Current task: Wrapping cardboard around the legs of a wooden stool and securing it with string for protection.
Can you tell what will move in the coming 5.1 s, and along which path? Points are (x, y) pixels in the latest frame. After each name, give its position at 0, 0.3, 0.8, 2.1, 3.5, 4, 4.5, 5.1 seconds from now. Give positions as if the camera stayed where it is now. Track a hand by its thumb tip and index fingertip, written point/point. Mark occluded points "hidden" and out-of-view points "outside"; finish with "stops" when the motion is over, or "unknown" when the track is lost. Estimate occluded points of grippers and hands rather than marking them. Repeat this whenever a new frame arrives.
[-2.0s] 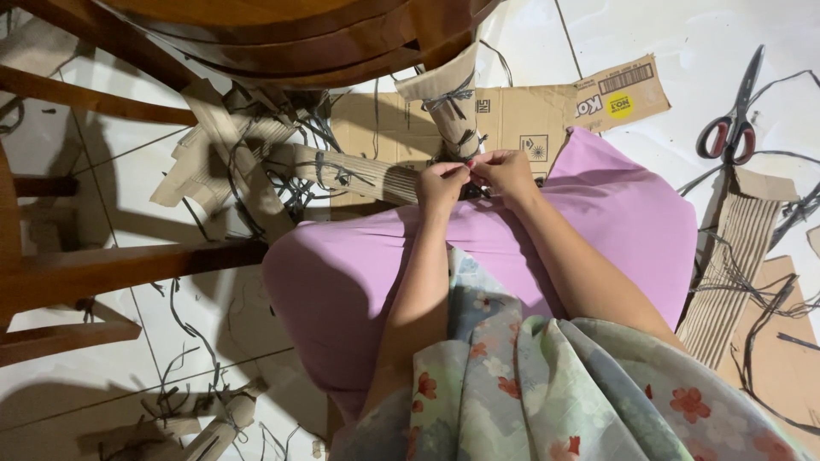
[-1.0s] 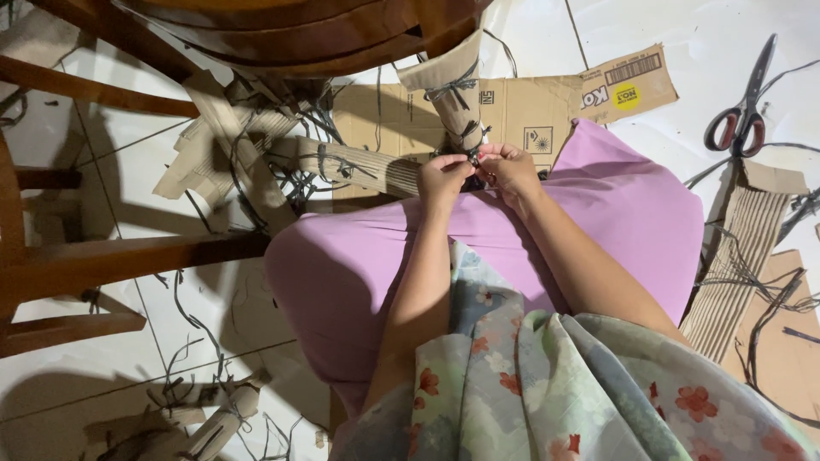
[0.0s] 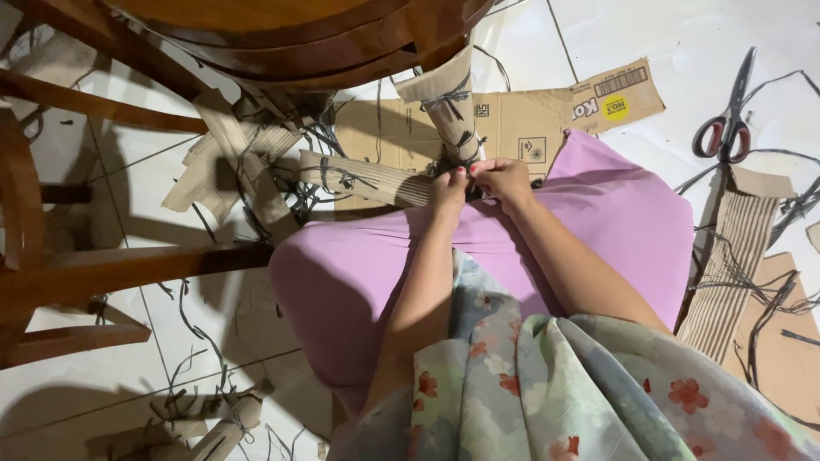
round wooden stool: (307, 38) (307, 38) (307, 38) outside (176, 28) (240, 11) outside outside
left hand: (460, 165)/(462, 173) (449, 161)/(459, 165) (453, 156)/(451, 154) (415, 175)/(424, 163) (318, 172)/(288, 150) (314, 147)/(271, 128) (366, 135)/(330, 106) (435, 152)/(413, 119)
right hand: (473, 173)/(474, 167) (479, 154)/(482, 154) (477, 156)/(475, 129) (497, 142)/(507, 139) (274, 141)/(296, 98) (276, 125)/(299, 119) (335, 118)/(353, 109) (467, 152)/(484, 140)

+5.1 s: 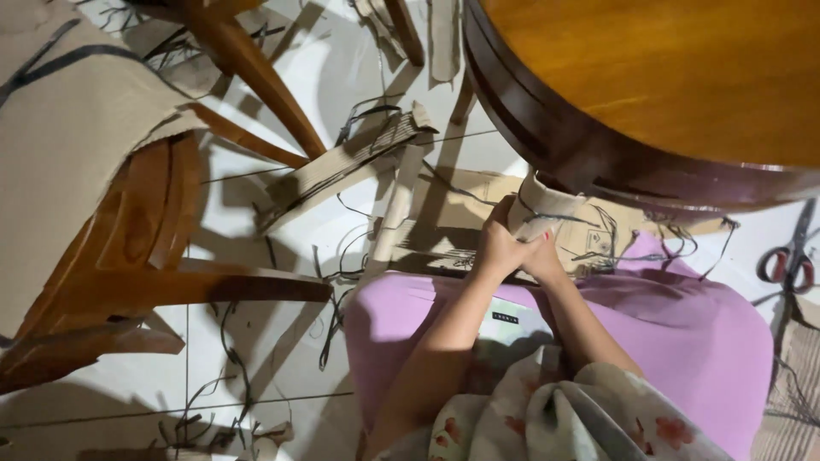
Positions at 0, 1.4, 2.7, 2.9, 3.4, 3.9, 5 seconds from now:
round wooden stool: (653, 102) (683, 128) (722, 140) (716, 148) (721, 146) (755, 109) (762, 96)
narrow corrugated cardboard strip: hidden (482, 263) (502, 230) stops
left hand: (543, 233)/(526, 199) (542, 280)/(535, 280) (607, 254)/(631, 222) (598, 241)/(599, 237) (533, 242)/(529, 242) (576, 145)/(547, 106) (555, 137)/(551, 110)
right hand: (561, 236)/(579, 228) (571, 234)/(620, 217) (662, 242)/(686, 215) (674, 246)/(701, 220) (658, 238)/(694, 215) (673, 222)/(740, 218) (676, 215)/(732, 214)

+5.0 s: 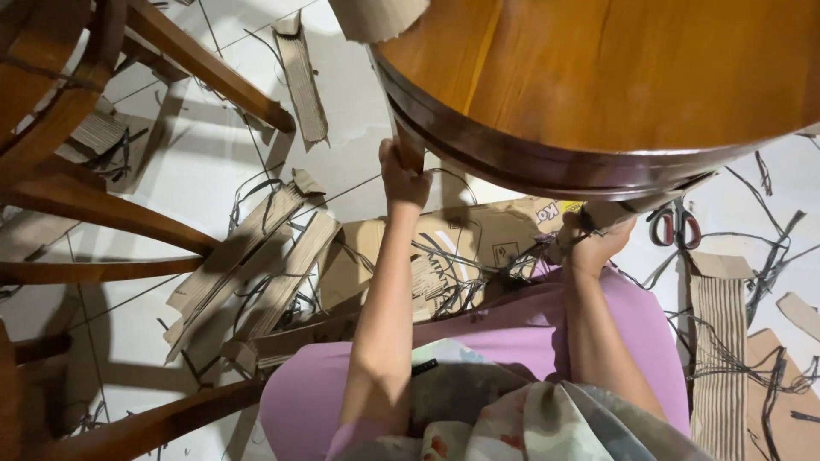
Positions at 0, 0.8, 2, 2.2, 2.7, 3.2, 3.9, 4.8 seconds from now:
round wooden stool: (583, 92) (559, 93) (645, 93) (667, 100) (691, 104) (678, 133) (584, 216) (584, 216)
left hand: (421, 175)/(405, 152) (422, 167)/(406, 146) (468, 215)/(447, 193) (473, 220)/(452, 198) (499, 224)/(467, 198) (510, 252)/(459, 214) (411, 314)/(405, 290) (399, 303)/(402, 287)
right hand: (555, 217)/(599, 205) (569, 203)/(598, 195) (634, 180)/(685, 175) (650, 168)/(705, 174) (647, 189)/(730, 195) (529, 245)/(547, 234) (454, 305)/(434, 275) (429, 300)/(415, 286)

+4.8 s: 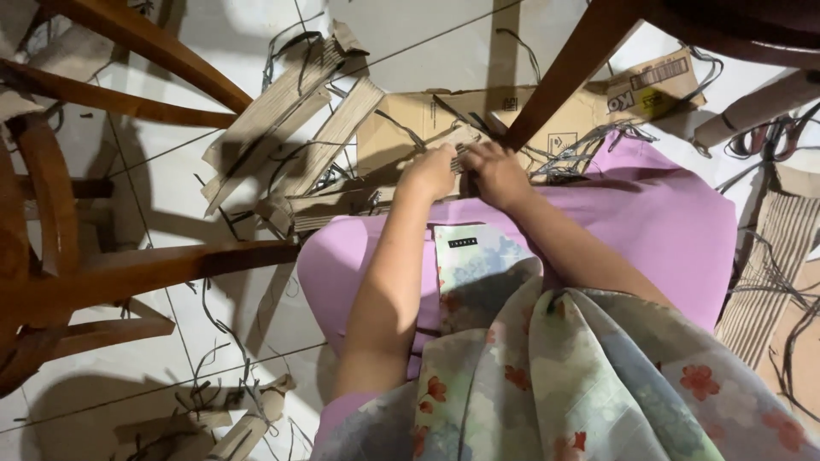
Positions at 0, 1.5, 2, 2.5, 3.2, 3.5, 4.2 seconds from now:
wide corrugated cardboard piece: (378, 182) (393, 129) (502, 125) (604, 108) (576, 84) (584, 76) (573, 78)
left hand: (448, 172)/(451, 159) (481, 168)/(459, 147) (548, 204)/(502, 127) (488, 195)/(496, 175) (485, 178)/(490, 151) (482, 175)/(493, 144) (474, 167)/(479, 166)
right hand: (475, 180)/(463, 164) (498, 201)/(503, 178) (516, 169)/(520, 155) (545, 135)/(547, 135) (534, 129)/(543, 117) (544, 115)/(571, 116) (540, 112)/(566, 103)

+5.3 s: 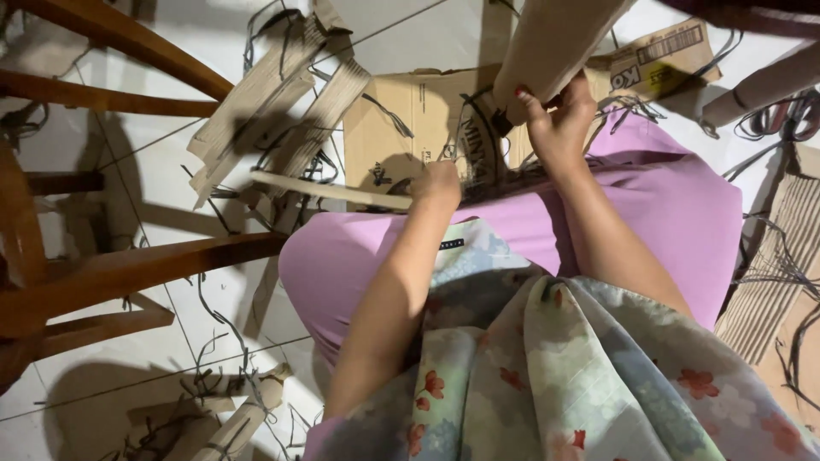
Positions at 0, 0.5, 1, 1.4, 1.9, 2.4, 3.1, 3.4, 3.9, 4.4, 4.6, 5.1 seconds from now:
wide corrugated cardboard piece: (553, 49) (551, 61) (553, 68) stops
narrow corrugated cardboard strip: (336, 191) (342, 171) stops
black string: (448, 154) (453, 167) (463, 175) (482, 160) (462, 160) (544, 85) (471, 154) (486, 156) (554, 133) (691, 74) (667, 58) (579, 29)
left hand: (442, 188)/(448, 187) (446, 193)/(445, 164) (454, 196)/(459, 187) (454, 188)/(471, 179) (430, 157)/(439, 149) (432, 196)/(425, 185) (494, 145)/(505, 142) (532, 145)/(540, 139) (497, 128)/(501, 123) (491, 130)/(495, 119) (496, 126)/(498, 110) (497, 56)/(488, 32)
right hand: (522, 90)/(552, 67) (519, 104)/(555, 104) (528, 130)/(538, 134) (513, 158)/(524, 155) (500, 175)/(497, 172) (552, 129)/(548, 142) (540, 187)/(533, 182) (528, 171)/(518, 159) (615, 143)/(613, 142) (712, 99)/(707, 98) (688, 83)/(689, 78) (636, 36)/(621, 41)

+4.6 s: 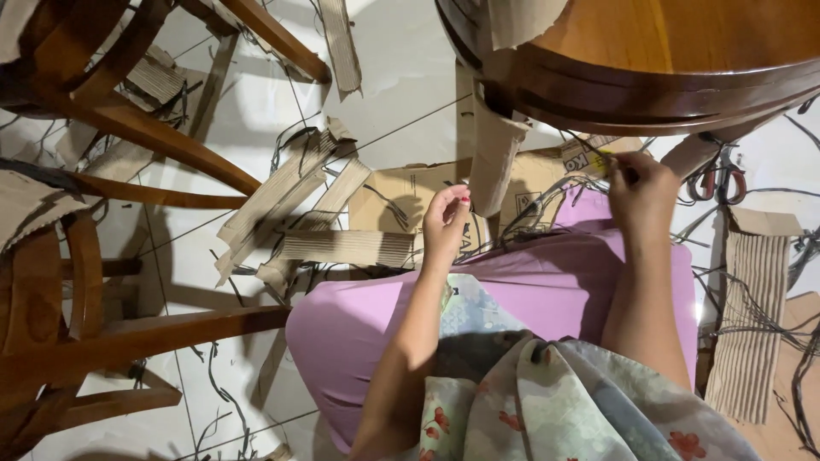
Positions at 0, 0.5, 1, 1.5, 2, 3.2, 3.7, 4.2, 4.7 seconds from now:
wide corrugated cardboard piece: (495, 159) (495, 159) (495, 159) (494, 161) (500, 155) (499, 152) (490, 154) (499, 130) (499, 127)
black string: (589, 146) (518, 130) (448, 113) (441, 133) (458, 143) (510, 144) (487, 134) (506, 153) (504, 141)
left hand: (466, 201)/(467, 189) (461, 151)/(454, 135) (460, 113)/(464, 109) (453, 135)/(457, 126) (473, 145)/(479, 139) (513, 132)/(508, 129) (492, 132)/(496, 128) (513, 154)/(518, 145) (509, 151)/(512, 141)
right hand: (609, 162)/(610, 159) (563, 133)/(554, 136) (550, 136)/(543, 132) (516, 181)/(525, 151) (504, 146)/(538, 161) (519, 162)/(496, 166) (502, 158)/(494, 132) (486, 171)/(480, 162) (510, 154)/(507, 144)

